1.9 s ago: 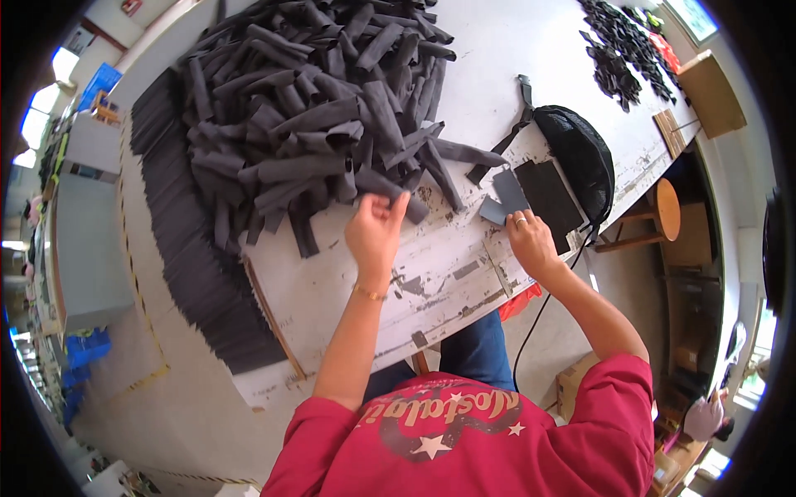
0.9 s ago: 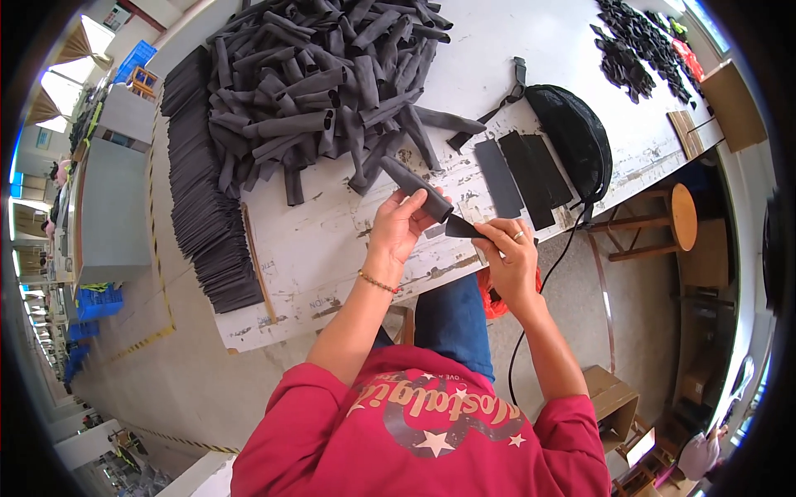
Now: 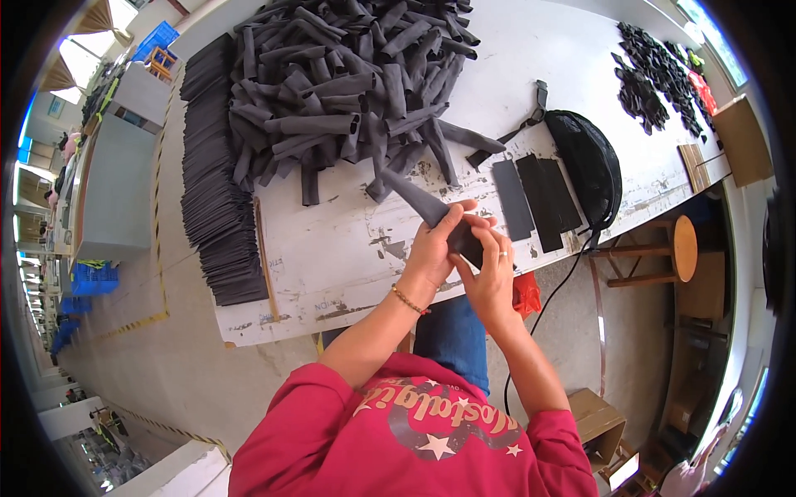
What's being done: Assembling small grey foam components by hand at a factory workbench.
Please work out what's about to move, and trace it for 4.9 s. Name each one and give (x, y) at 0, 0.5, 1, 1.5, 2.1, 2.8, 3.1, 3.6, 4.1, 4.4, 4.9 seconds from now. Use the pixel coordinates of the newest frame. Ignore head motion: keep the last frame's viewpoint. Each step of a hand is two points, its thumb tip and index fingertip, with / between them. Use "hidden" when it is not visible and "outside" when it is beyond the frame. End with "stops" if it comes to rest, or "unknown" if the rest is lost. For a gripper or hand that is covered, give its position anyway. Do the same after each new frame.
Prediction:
grey fabric sleeve: (427, 206) (417, 211) (418, 219) (414, 219) (415, 224) (438, 253) stops
grey fabric sleeve: (440, 153) (440, 153) (440, 153) (440, 153) (440, 153) (440, 153) (441, 149) (431, 204) (411, 207) (415, 208) (422, 214)
flat dark foam strip: (512, 199) (512, 199) (512, 199) (512, 199) (512, 199) (512, 199) (505, 183) (497, 189) (479, 248) (474, 262) (467, 244)
left hand: (458, 207)/(466, 204) (444, 209)/(465, 212) (422, 202)/(442, 199) (421, 203)/(441, 198) (410, 201)/(432, 189) (423, 164)/(418, 162) (445, 154)/(433, 154) (425, 197)/(428, 188) (409, 203)/(405, 193) (413, 204)/(414, 194) (419, 210)/(426, 196)
right hand: (463, 257)/(479, 228) (467, 259)/(472, 247) (464, 251)/(468, 245) (459, 245)/(461, 238) (470, 231)/(469, 232) (470, 236)/(486, 231) (500, 204)/(517, 200) (509, 214)/(511, 209) (474, 267)/(493, 251) (469, 278)/(480, 252) (481, 257)/(482, 249)

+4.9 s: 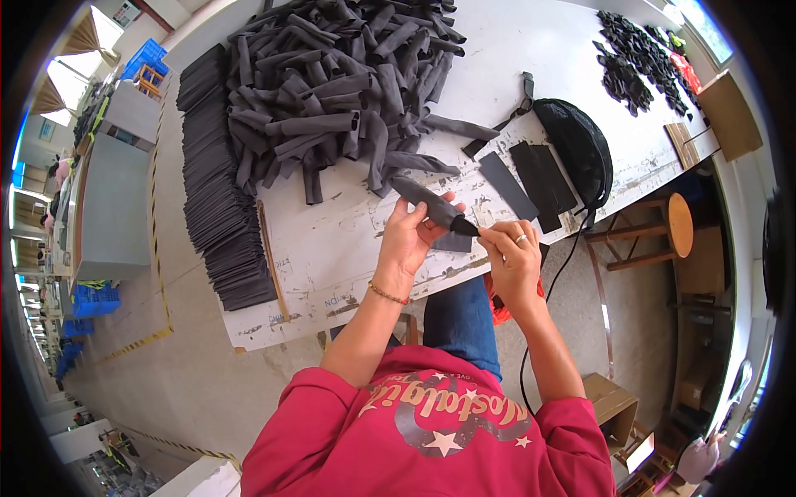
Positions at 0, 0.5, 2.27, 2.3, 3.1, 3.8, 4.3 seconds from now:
grey fabric sleeve: (425, 203) (429, 201) (384, 213) (386, 216) (385, 222) (380, 225) (376, 221)
flat dark foam strip: (470, 229) (475, 227) (450, 244) (450, 246) hidden hidden hidden
left hand: (422, 199)/(428, 186) (426, 200)/(422, 173) (412, 203)/(431, 197) (415, 205)/(434, 200) (408, 199)/(428, 191) stops
right hand: (485, 240)/(486, 232) (486, 237)/(487, 227) (461, 255)/(462, 242) (460, 255)/(461, 244) (458, 250)/(464, 246) (449, 248)/(454, 243) (443, 245)/(446, 232)

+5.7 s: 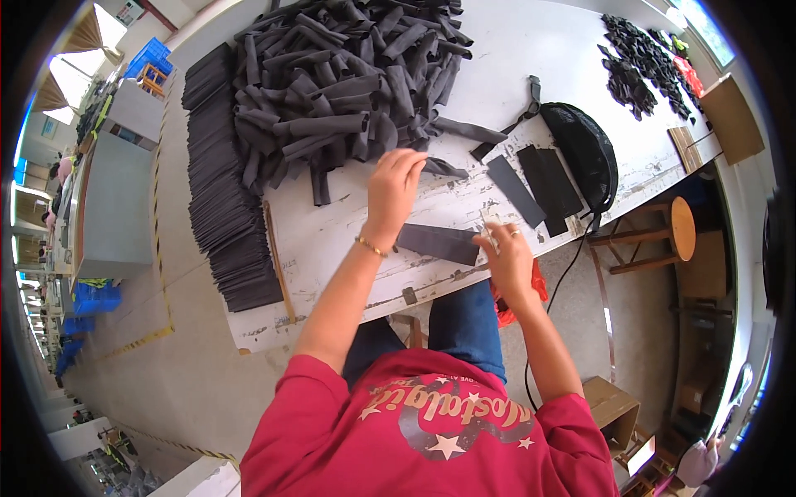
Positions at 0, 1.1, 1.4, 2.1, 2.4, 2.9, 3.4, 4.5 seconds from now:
grey fabric sleeve: (437, 166) (414, 192) (419, 194) (423, 201) (429, 202) (432, 206) (409, 213) (407, 221)
flat dark foam strip: (515, 191) (479, 230) (475, 237) (474, 227) (477, 224) (478, 226) (463, 246) hidden
left hand: (414, 161)/(413, 152) (418, 181)/(417, 181) (426, 181)/(426, 182) (445, 202)/(438, 187) (433, 197)/(435, 182) (440, 205)/(439, 184) (441, 205)/(463, 205) (422, 200)/(440, 191)
right hand: (482, 236)/(490, 228) (479, 248)/(492, 232) (473, 253)/(480, 226) (475, 238)/(480, 218) (484, 237)/(485, 218) (486, 240)/(480, 219) (461, 254)/(466, 233) (469, 247)/(471, 241)

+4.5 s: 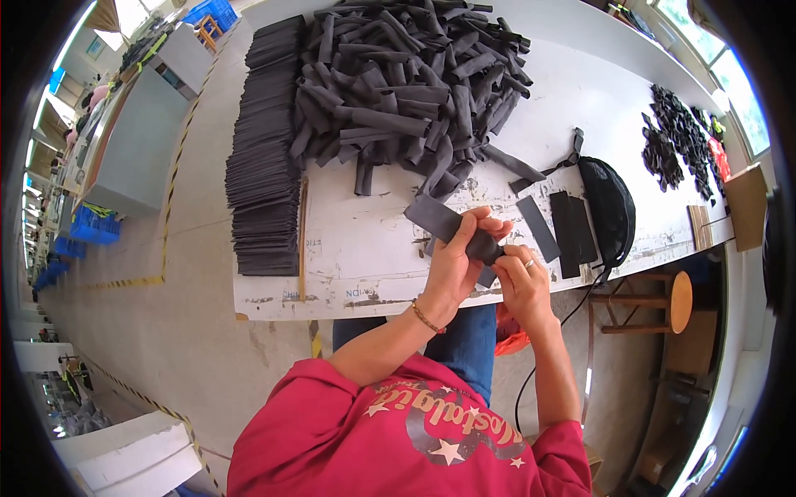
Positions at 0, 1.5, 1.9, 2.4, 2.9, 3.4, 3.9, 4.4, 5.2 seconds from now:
grey fabric sleeve: (451, 229) (454, 251) (468, 250) (457, 233) (466, 233) (476, 235) (476, 257) (467, 269) (458, 273)
left hand: (468, 214)/(485, 211) (423, 223)/(435, 221) (368, 205)/(392, 208) (450, 232)/(452, 227) (463, 260)/(465, 263) (467, 269)/(468, 275) (467, 262)/(465, 266) (460, 248)/(459, 253) (457, 232)/(467, 235)
right hand: (496, 267)/(501, 261) (495, 261)/(500, 260) (507, 267)/(516, 265) (497, 258)/(492, 247) (490, 259)/(477, 263) (490, 264)/(479, 269) (488, 267)/(480, 262) (479, 277)/(474, 273) (474, 278)/(470, 276)

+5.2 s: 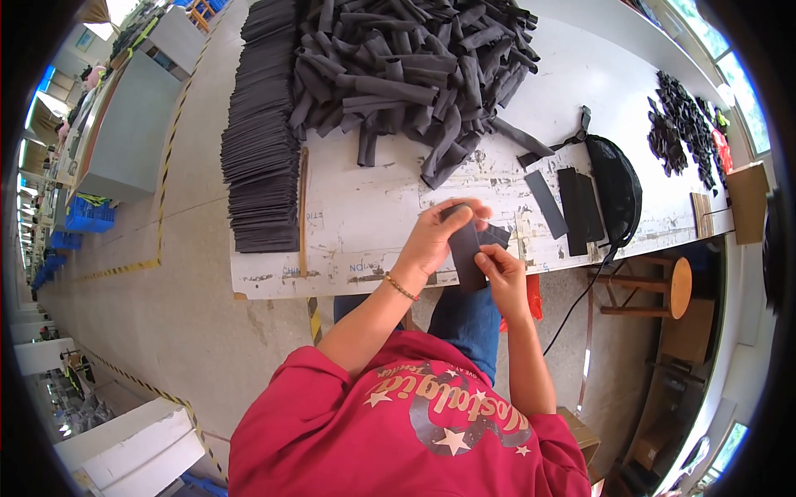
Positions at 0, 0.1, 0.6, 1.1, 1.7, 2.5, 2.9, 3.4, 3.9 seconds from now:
grey fabric sleeve: (465, 247) (466, 246) (466, 245) (465, 247) (457, 243) (490, 234) (494, 209) (528, 239) (480, 277)
left hand: (466, 205)/(475, 208) (472, 207)/(482, 209) (474, 211)/(473, 221) (472, 212)/(473, 219) (457, 203)/(457, 208) (434, 186)/(445, 180) (439, 147)/(457, 138) (443, 188)/(439, 183) (428, 258)/(425, 253)
right hand: (481, 253)/(477, 250) (478, 247)/(475, 245) (479, 239)/(476, 234) (476, 232)/(473, 233) (476, 229)/(471, 231) (483, 251)/(484, 242) (502, 224)/(503, 214) (513, 228)/(514, 224) (492, 294)/(499, 282)

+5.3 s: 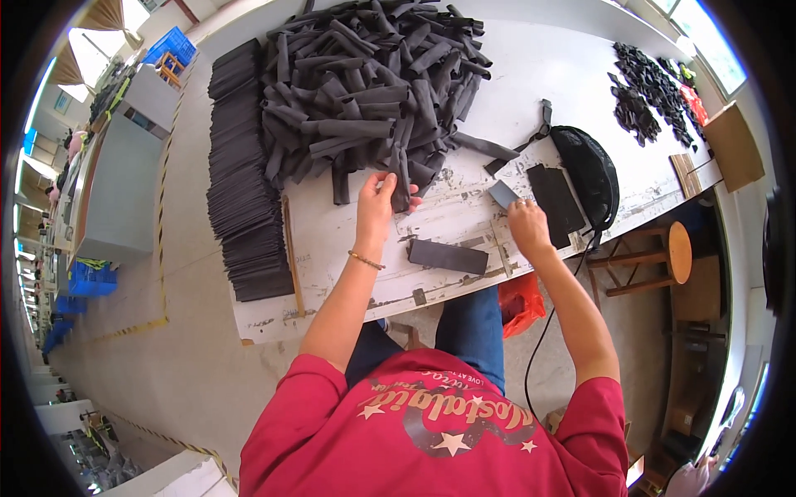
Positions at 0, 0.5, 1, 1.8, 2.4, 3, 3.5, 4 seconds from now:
grey fabric sleeve: (399, 178) (425, 198) (446, 209) (437, 215) (408, 204) (418, 208) (407, 199) (381, 204)
flat dark foam strip: (505, 196) (510, 223) (501, 238) (497, 243) (475, 245) (470, 235) (469, 236) (443, 240)
left hand: (393, 174)/(398, 174) (427, 203)/(427, 189) (427, 199)/(434, 195) (426, 193)/(442, 190) (410, 195)/(419, 194) (427, 201)/(431, 201) (440, 207)/(444, 199) (422, 204)/(446, 203)
right hand: (512, 216)/(515, 211) (481, 230)/(491, 195) (479, 238)/(483, 231) (466, 250)/(473, 243) (474, 262)/(483, 223) (474, 245)/(480, 229) (460, 239)/(468, 214) (455, 260)/(463, 243)

